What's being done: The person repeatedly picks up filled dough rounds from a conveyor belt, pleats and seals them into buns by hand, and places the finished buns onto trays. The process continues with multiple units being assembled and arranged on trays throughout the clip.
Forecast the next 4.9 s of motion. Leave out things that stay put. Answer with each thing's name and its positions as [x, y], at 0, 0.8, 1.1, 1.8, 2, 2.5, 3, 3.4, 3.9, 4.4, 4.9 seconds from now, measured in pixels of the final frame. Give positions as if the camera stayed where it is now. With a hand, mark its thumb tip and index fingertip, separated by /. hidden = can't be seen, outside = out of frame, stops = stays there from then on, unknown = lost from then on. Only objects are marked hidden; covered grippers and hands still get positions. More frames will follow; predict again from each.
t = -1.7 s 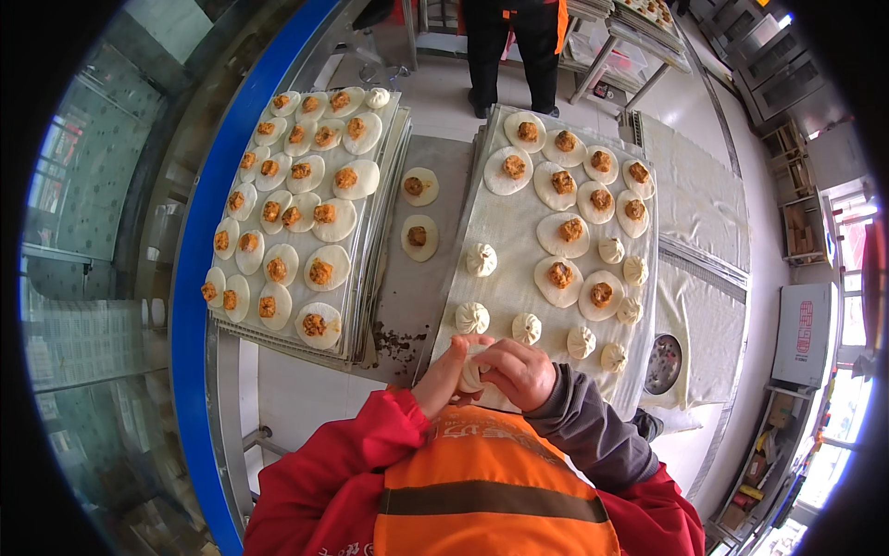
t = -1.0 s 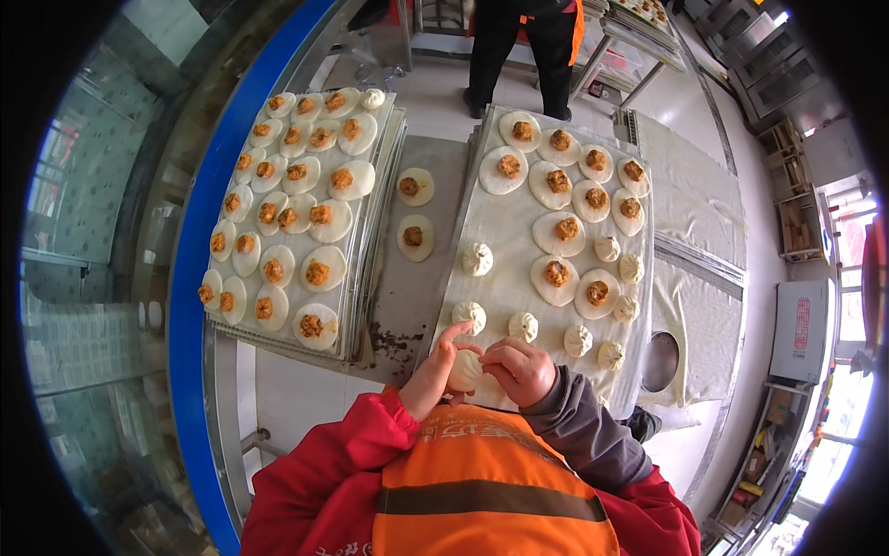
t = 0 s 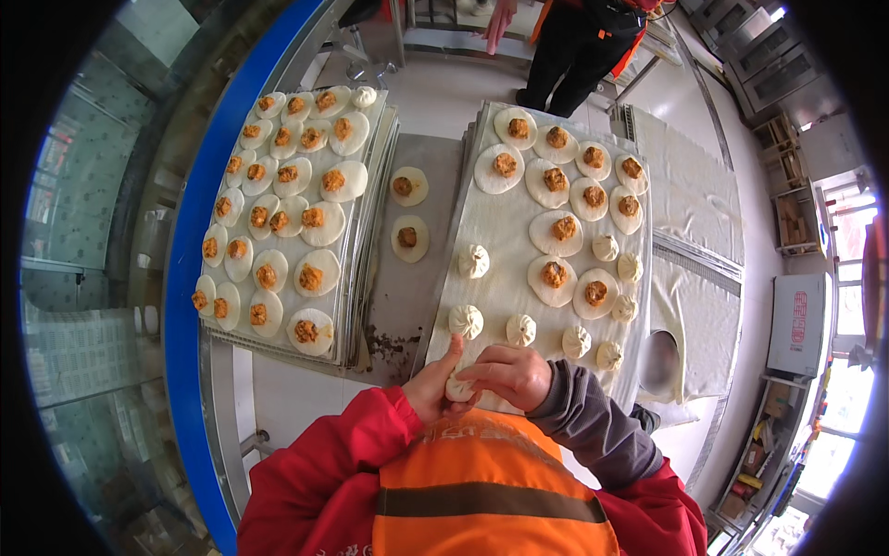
pleated white bun: [460, 385] [477, 364] [485, 359] [328, 380] [322, 371] [320, 333] [346, 325] [357, 340] [360, 347] [348, 326] [373, 298]
left hand: [452, 332]/[473, 385] [458, 327]/[481, 346] [464, 328]/[486, 342] [322, 363]/[344, 374] [321, 352]/[339, 367] [313, 314]/[333, 323] [340, 304]/[363, 313] [354, 317]/[378, 317] [359, 323]/[381, 333] [349, 308]/[372, 317] [362, 279]/[394, 289]
right hand: [476, 388]/[467, 371] [485, 383]/[483, 373] [492, 381]/[487, 370] [389, 333]/[393, 330] [392, 329]/[397, 329] [385, 337]/[386, 331] [391, 324]/[390, 315] [387, 333]/[391, 329] [391, 338]/[397, 334] [373, 331]/[366, 322] [396, 324]/[388, 300]

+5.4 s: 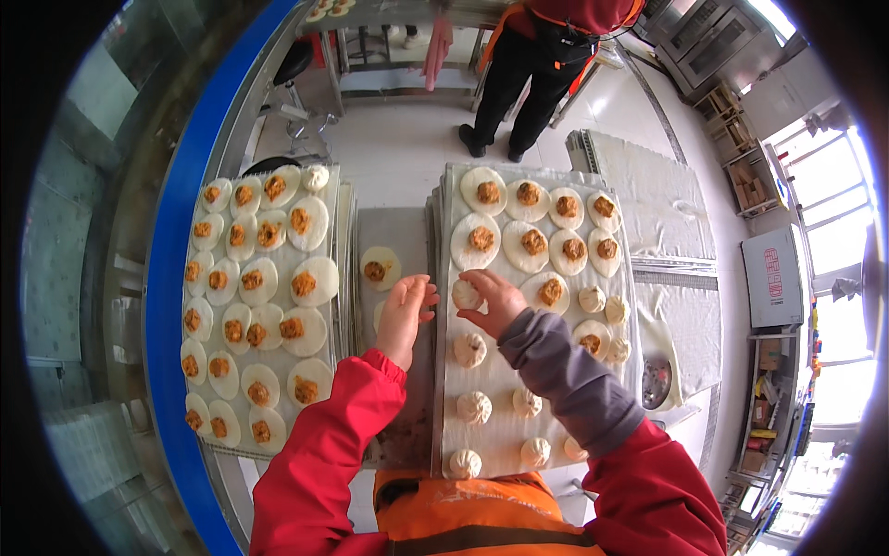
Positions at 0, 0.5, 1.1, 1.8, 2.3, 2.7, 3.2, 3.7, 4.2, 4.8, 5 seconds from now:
dough round with filling: [476, 240] [482, 243] [466, 309] [437, 446] [459, 460] [474, 463] [457, 467] [457, 467] [463, 472] stops
left hand: [420, 280]/[427, 277] [489, 251]/[467, 221] [466, 306]/[467, 281] [426, 447]/[436, 429] [463, 452]/[461, 436] [473, 456]/[474, 439] [462, 460]/[471, 437] [455, 457]/[464, 433] [464, 470]/[476, 453] [459, 466]/[469, 446] [462, 468]/[477, 452]
right hand: [462, 315]/[460, 276] [497, 309]/[494, 276] [500, 298]/[489, 287] [458, 436]/[460, 428] [475, 446]/[472, 431] [484, 453]/[479, 439] [478, 456]/[471, 446] [473, 458]/[465, 443] [474, 472]/[466, 463] [471, 479]/[463, 461] [471, 481]/[463, 463]

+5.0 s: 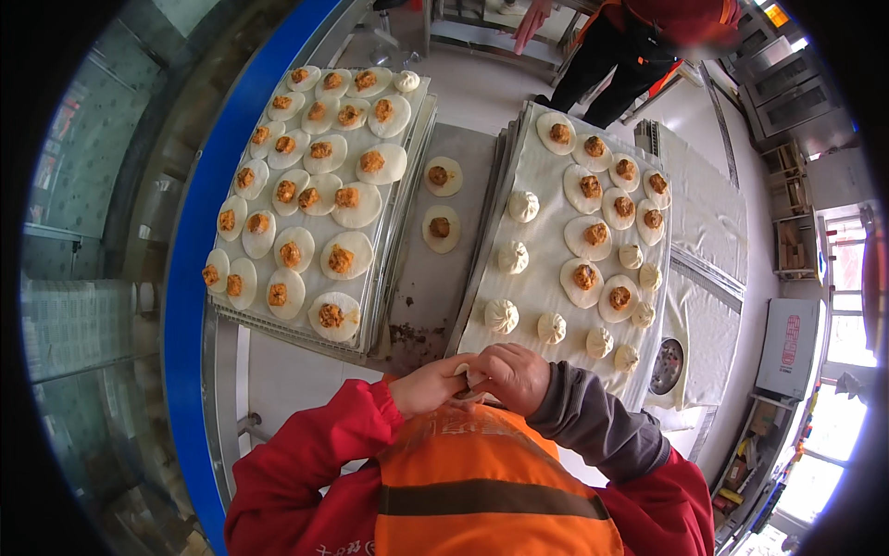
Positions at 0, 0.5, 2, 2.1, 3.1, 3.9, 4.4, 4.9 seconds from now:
dough round with filling: [471, 381] [472, 367] [471, 362] [471, 360] [454, 369] [419, 384] [405, 387] [401, 381]
left hand: [472, 376]/[490, 366] [468, 363]/[485, 346] [454, 325]/[487, 343] [452, 325]/[484, 342] [440, 325]/[469, 369] [388, 356]/[417, 367] [373, 366]/[402, 374] [371, 356]/[399, 366]
right hand: [478, 390]/[477, 366] [483, 369]/[478, 357] [488, 364]/[484, 355] [488, 364]/[484, 354] [470, 369]/[468, 360] [411, 367]/[418, 358] [411, 336]/[416, 327] [411, 338]/[413, 336]

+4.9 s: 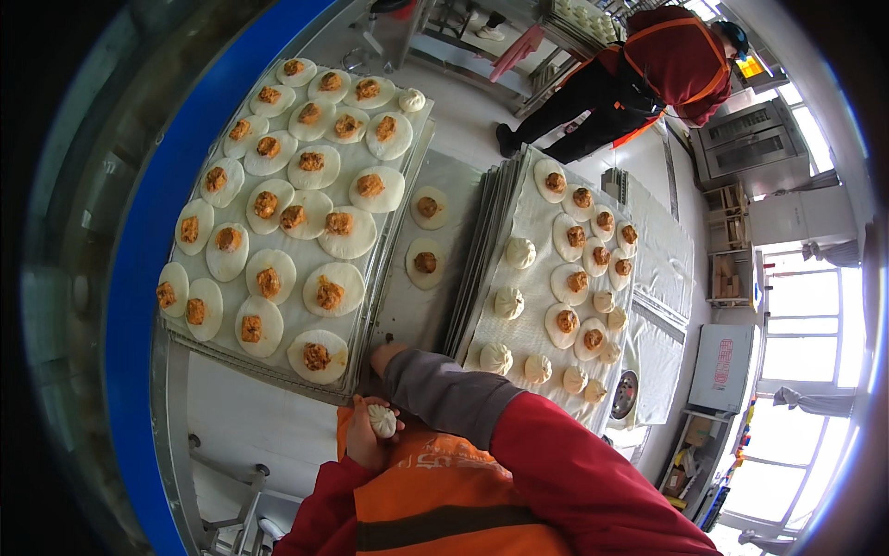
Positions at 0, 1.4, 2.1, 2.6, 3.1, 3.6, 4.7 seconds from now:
dough round with filling: [382, 420] [449, 352] [512, 303] [535, 211] stops
dough round with filling: [551, 181] [551, 181] [551, 181] [553, 180] [544, 186] [547, 176] [464, 401]
left hand: [352, 396]/[383, 406] [399, 328]/[445, 341] [465, 257]/[493, 258] [538, 190]/[530, 165] [540, 197]/[538, 164] [536, 194]/[544, 149] [472, 405]/[461, 381]
right hand: [381, 371]/[381, 369] [457, 371]/[461, 361] [484, 333]/[494, 272] [525, 225]/[535, 199] [549, 188]/[549, 183] [553, 173]/[552, 171] [475, 390]/[471, 386]

